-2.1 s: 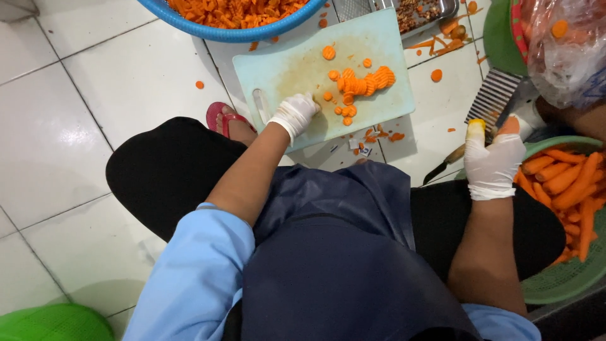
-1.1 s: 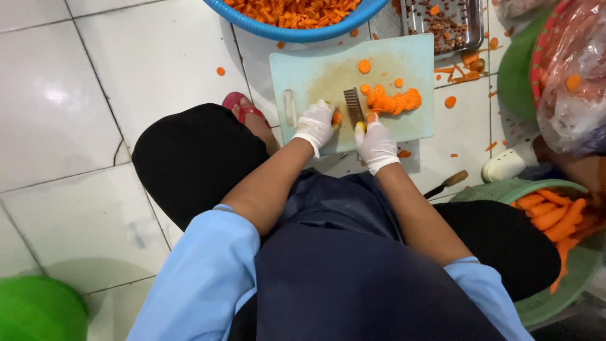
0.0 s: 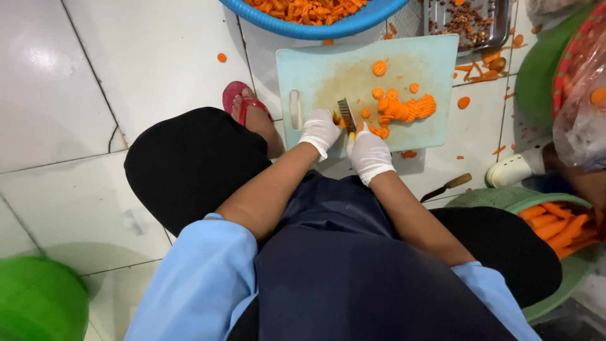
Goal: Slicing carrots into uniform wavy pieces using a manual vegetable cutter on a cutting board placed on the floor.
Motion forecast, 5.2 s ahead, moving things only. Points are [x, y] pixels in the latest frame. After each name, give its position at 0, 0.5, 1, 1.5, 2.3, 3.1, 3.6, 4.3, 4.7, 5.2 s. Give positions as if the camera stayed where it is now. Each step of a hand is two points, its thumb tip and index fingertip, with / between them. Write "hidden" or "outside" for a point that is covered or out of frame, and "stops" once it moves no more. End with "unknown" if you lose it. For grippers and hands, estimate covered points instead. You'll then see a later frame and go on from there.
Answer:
wavy-bladed vegetable cutter: [347, 117] [349, 115] [451, 140] [477, 134] [502, 117] [498, 124] [491, 124] [485, 127] [481, 122] [369, 132]
small stack of carrot slices: [342, 123] [342, 124] [344, 113] [347, 100] stops
stack of wavy carrot slices: [389, 104] [389, 104] [389, 104] [389, 104] [381, 107] [379, 111] [384, 114] [383, 116] [328, 129] hidden
left hand: [341, 125]/[336, 125] [340, 125]/[336, 123] [342, 113]/[337, 112] [353, 113]/[350, 121] [368, 105]/[377, 99] [378, 103]/[380, 105] [386, 102]/[385, 106] [383, 107]/[380, 112] [328, 142]/[325, 126] [337, 128]/[328, 116]
right hand: [351, 133]/[364, 127] [350, 133]/[363, 131] [440, 166]/[454, 164] [460, 159]/[475, 162] [490, 134]/[490, 142] [483, 140]/[490, 146] [479, 139]/[485, 146] [472, 143]/[478, 148] [468, 140]/[474, 145] [378, 145]/[383, 144]

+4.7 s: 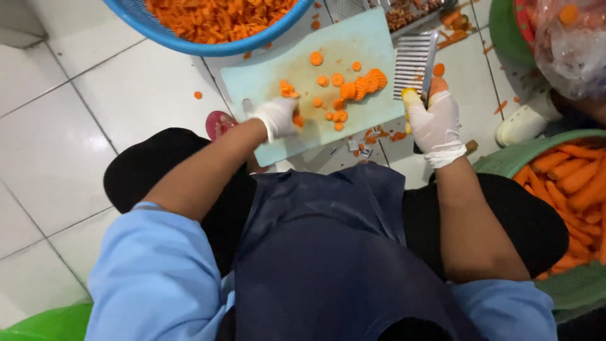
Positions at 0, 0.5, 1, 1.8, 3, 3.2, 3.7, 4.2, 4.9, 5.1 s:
wavy-bladed vegetable cutter: [415, 66] [332, 112] [317, 91] [363, 87] [374, 97] [360, 92] [336, 106] [326, 112] [322, 109] [325, 108]
stack of wavy carrot slices: [297, 119] hidden hidden [309, 121] [314, 122] [315, 122] [315, 120] [323, 123] [317, 116] [319, 117]
left hand: [300, 132]/[295, 118] [302, 115]/[293, 107] [298, 113]/[293, 116] [307, 122]/[302, 118] [312, 116]/[311, 117] [309, 132]/[308, 123] [319, 131]/[311, 111] [326, 134]/[318, 118] [316, 121]/[312, 116] [317, 121]/[311, 116]
right hand: [409, 88]/[418, 92] [341, 122]/[350, 121] [324, 102]/[336, 98] [375, 111]/[401, 72] [374, 142]/[401, 125] [368, 118]/[382, 94] [341, 123]/[354, 118] [332, 130]/[341, 125] [333, 126]/[341, 121] [334, 124]/[343, 119]

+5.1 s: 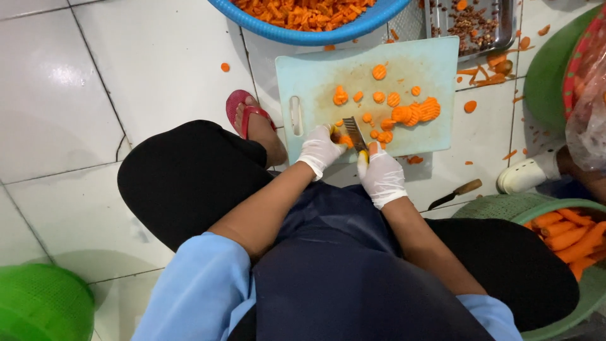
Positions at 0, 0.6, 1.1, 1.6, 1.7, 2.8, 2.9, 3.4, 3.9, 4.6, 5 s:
wavy-bladed vegetable cutter: [355, 134] [361, 134] [350, 134] [354, 137] [354, 137] [359, 131] [357, 134] [349, 136] [358, 131] [366, 129] [370, 130]
right hand: [361, 155]/[370, 150] [364, 155]/[374, 150] [352, 156]/[363, 149] [359, 157]/[368, 152] [359, 157]/[367, 152] [362, 150]/[373, 148] [362, 155]/[373, 151] [355, 155]/[365, 147] [360, 150]/[373, 148] [367, 147]/[378, 145] [367, 148]/[380, 143]

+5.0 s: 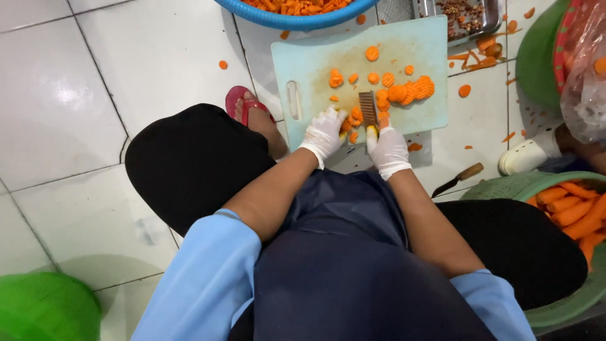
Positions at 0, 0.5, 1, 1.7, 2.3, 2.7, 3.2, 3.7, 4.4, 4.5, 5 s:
wavy-bladed vegetable cutter: [368, 110] [358, 115] [360, 106] [357, 114] [346, 116] [342, 117] [382, 110] [365, 135] [353, 134] [355, 132] [383, 117]
stack of wavy carrot slices: [351, 119] [346, 121] [348, 123] [343, 119] [339, 113] [348, 112] [351, 108] [348, 110] [348, 110] [349, 110] [345, 105]
left hand: [345, 133]/[343, 119] [345, 135]/[337, 118] [353, 114]/[350, 108] [337, 115]/[332, 112] [339, 121]/[334, 119] [339, 118]/[334, 118] [347, 121]/[347, 123] [338, 118]/[343, 120] [338, 118]/[341, 120] [338, 119]/[341, 121] [364, 125]/[362, 124]
right hand: [367, 127]/[380, 123] [365, 133]/[373, 131] [362, 129]/[371, 121] [362, 133]/[372, 130] [354, 135]/[363, 124] [346, 136]/[358, 125] [381, 133]/[395, 130] [369, 151]/[379, 149] [357, 150]/[367, 150] [357, 148]/[368, 149] [379, 138]/[392, 136]

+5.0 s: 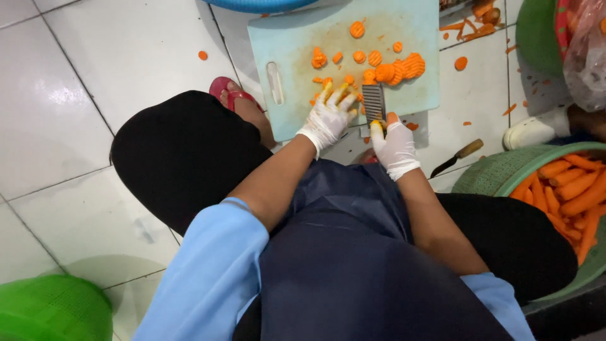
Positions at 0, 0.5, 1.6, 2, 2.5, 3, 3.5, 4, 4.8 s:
wavy-bladed vegetable cutter: [374, 103] [404, 99] [412, 88] [363, 97] [343, 98] [343, 95] [339, 98] [340, 98] [469, 94]
stack of wavy carrot slices: [333, 94] [324, 61] [316, 59] stops
stack of wavy carrot slices: hidden hidden hidden [335, 102] [335, 103] [335, 103] [334, 103] [333, 101] [334, 84]
left hand: [355, 113]/[352, 113] [334, 78]/[334, 71] [330, 103]/[329, 102] [318, 128]/[311, 116] [332, 109]/[329, 100] [333, 106]/[329, 102] [333, 106]/[330, 103] [328, 106]/[327, 105] [357, 102]/[351, 106]
right hand: [371, 126]/[385, 123] [401, 124]/[408, 120] [401, 111]/[416, 108] [366, 115]/[376, 117] [347, 120]/[360, 109] [347, 113]/[358, 109] [348, 116]/[359, 104] [345, 119]/[357, 108] [457, 125]/[469, 121]

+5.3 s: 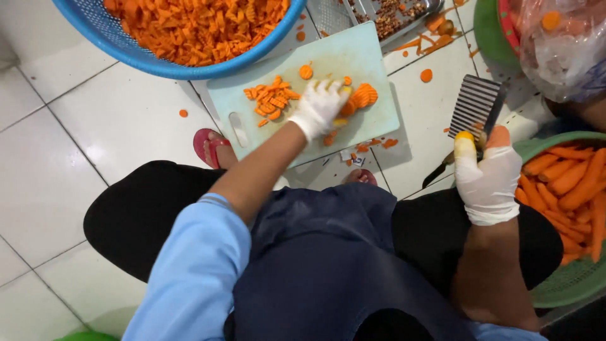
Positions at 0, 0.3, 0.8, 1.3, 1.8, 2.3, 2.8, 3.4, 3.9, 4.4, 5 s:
wavy-bladed vegetable cutter: [476, 109] [481, 110] [447, 108] [317, 116] [303, 116] [307, 121] [304, 123] [321, 106] [401, 116] [403, 112] [396, 107]
stack of wavy carrot slices: [349, 106] [353, 104] [327, 115] [301, 126] [302, 126] [300, 129] [299, 128] [301, 126] [279, 102] stops
left hand: [342, 122]/[346, 89] [345, 96]/[345, 91] [296, 122]/[295, 124] [297, 150]/[291, 142] [300, 128]/[298, 125] [300, 132]/[295, 131] [301, 131]/[297, 130] [299, 131]/[290, 127] [294, 111]/[288, 109] [300, 65]/[301, 63] [336, 122]/[339, 124]
right hand: [465, 141]/[476, 133] [468, 143]/[477, 133] [440, 140]/[453, 135] [323, 133]/[336, 134] [309, 134]/[319, 129] [314, 138]/[326, 125] [311, 138]/[324, 131] [325, 131]/[339, 125] [393, 141]/[411, 139] [404, 141]/[413, 135] [389, 134]/[407, 133]

